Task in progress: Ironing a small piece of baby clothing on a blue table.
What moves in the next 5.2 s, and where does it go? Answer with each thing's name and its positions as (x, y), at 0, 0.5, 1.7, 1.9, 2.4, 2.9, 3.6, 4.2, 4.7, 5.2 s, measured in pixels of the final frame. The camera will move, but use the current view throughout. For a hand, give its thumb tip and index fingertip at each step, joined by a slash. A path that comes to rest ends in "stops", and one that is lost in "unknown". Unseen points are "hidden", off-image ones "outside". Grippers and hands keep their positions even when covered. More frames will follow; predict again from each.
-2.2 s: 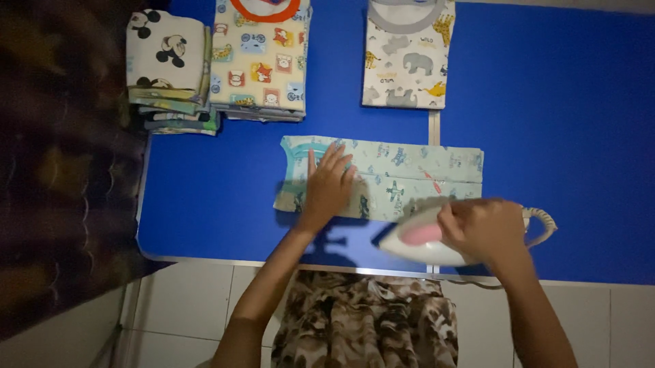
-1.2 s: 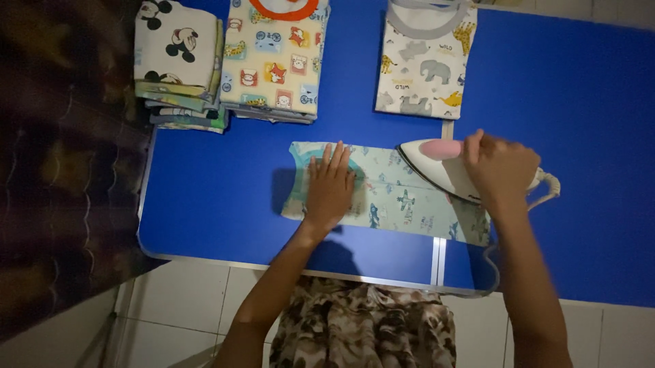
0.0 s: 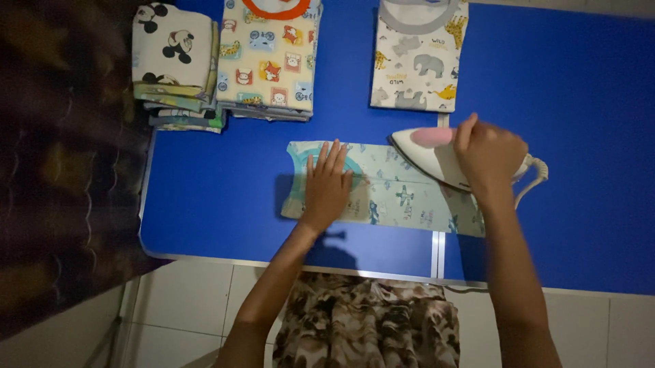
white iron with pink handle: (461, 159) (400, 166) (470, 164) (478, 162) (460, 173) (457, 171) (456, 172) (446, 169) (405, 202) (456, 213)
left hand: (351, 170)/(342, 147) (322, 168)/(320, 147) (319, 166)/(316, 145) stops
right hand: (472, 115)/(467, 140) (390, 128)/(398, 146) (479, 128)/(480, 152) (493, 119)/(489, 147) (462, 144)/(466, 160) (456, 146)/(459, 154) (456, 147)/(462, 156) (448, 142)/(448, 152) (391, 184)/(404, 195) (455, 195)/(463, 206)

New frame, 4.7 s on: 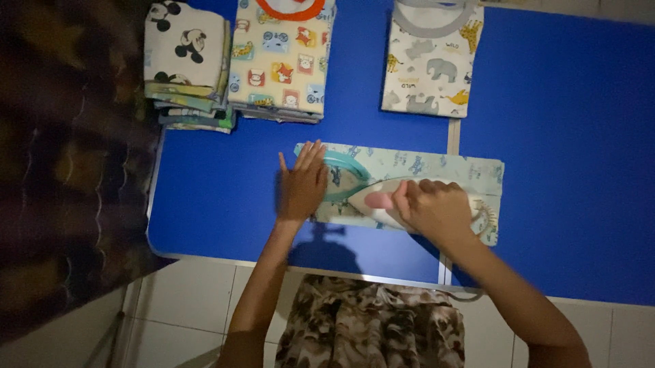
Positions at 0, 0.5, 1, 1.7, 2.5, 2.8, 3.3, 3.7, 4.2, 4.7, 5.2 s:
white iron with pink handle: (416, 205) (466, 217) (400, 211) (462, 212) (466, 212) (467, 209) (461, 209) (465, 217) (450, 226) (390, 211) (423, 213)
right hand: (402, 187)/(414, 198) (466, 199)/(473, 209) (377, 199)/(393, 208) (458, 194)/(467, 209) (458, 194)/(465, 211) (461, 191)/(467, 209) (456, 194)/(461, 205) (461, 205)/(466, 214) (434, 226)/(448, 227) (366, 208)/(382, 211) (398, 204)/(418, 218)

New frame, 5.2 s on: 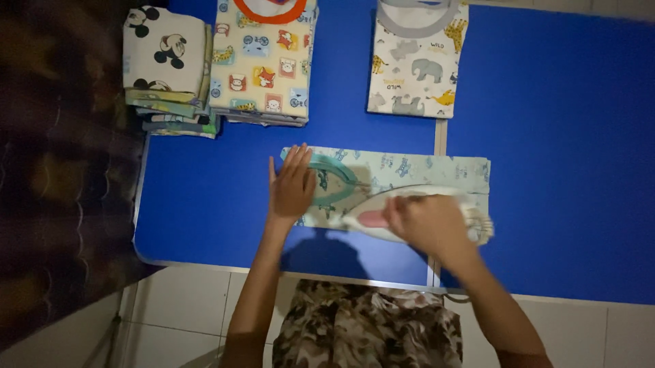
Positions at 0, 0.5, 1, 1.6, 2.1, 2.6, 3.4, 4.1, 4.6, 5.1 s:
white iron with pink handle: (410, 215) (397, 215) (459, 215) (452, 221) (439, 237) (414, 176) (463, 181) (451, 178) (423, 167) (408, 169)
right hand: (385, 207)/(406, 220) (363, 211)/(390, 225) (451, 194)/(460, 209) (449, 202)/(455, 214) (422, 237)/(432, 238) (396, 147)/(411, 167) (460, 141)/(467, 166) (442, 144)/(450, 159) (405, 131)/(419, 156) (389, 136)/(411, 163)

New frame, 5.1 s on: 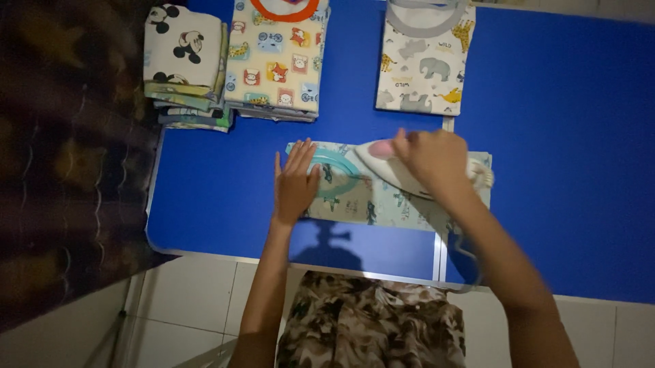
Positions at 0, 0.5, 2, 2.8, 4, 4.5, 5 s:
white iron with pink handle: (416, 168) (463, 175) (436, 160) (457, 172) (566, 203) stops
right hand: (397, 134)/(418, 163) (461, 143)/(465, 157) (428, 125)/(433, 139) (459, 145)/(462, 139) (598, 166)/(581, 192) (586, 172)/(599, 174) (470, 200)/(493, 188)

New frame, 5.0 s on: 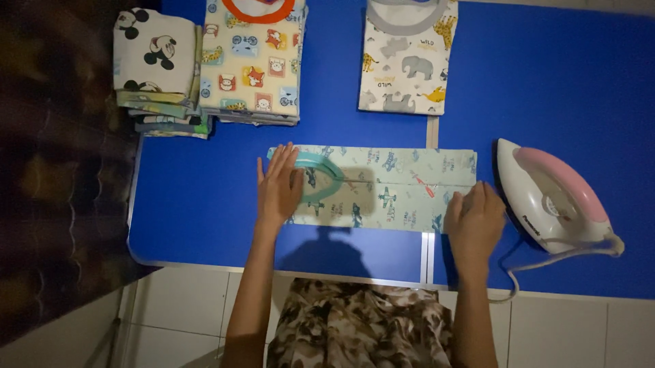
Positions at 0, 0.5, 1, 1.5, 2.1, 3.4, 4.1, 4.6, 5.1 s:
white iron with pink handle: (553, 199) (553, 199) (553, 199) (553, 199) (553, 199) (553, 199) (537, 191) (485, 184) (398, 190)
light blue airplane-print baby shirt: (372, 189) (372, 189) (383, 189) (388, 187) (368, 186) (362, 179) (360, 179) (368, 186) (368, 185)
left hand: (300, 170)/(296, 148) (301, 171)/(296, 148) (306, 173)/(301, 151) (362, 183)/(371, 161) (338, 198)/(327, 164) (360, 188)/(343, 157) (373, 196)/(354, 160) (372, 212)/(378, 172) (356, 182)/(346, 156)
right hand: (457, 197)/(478, 184) (460, 185)/(476, 182) (479, 179)/(505, 166) (447, 176)/(469, 150) (389, 181)/(399, 163) (443, 160)/(466, 142) (527, 173)/(557, 183) (501, 181)/(507, 168) (386, 174)/(388, 144)

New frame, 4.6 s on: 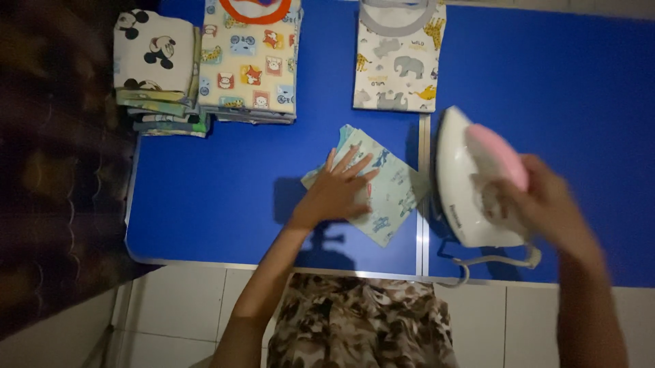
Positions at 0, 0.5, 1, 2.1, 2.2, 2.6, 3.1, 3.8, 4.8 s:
white iron with pink handle: (481, 182) (396, 188) (393, 186) (394, 220) (394, 218) (376, 164) (392, 222) (391, 178) (396, 197)
left hand: (370, 211)/(376, 172) (354, 182)/(344, 156) (353, 180)/(344, 154) (355, 186)/(343, 154) (355, 185)/(343, 153) (351, 185)/(342, 154) (358, 187)/(343, 154) (349, 184)/(343, 154) (349, 180)/(341, 153)
right hand: (496, 179)/(502, 167) (384, 173)/(386, 144) (384, 168)/(385, 148) (385, 213)/(389, 179) (385, 210)/(391, 179) (363, 136)/(374, 127) (380, 213)/(390, 182) (381, 152)/(389, 137) (382, 179)/(390, 152)

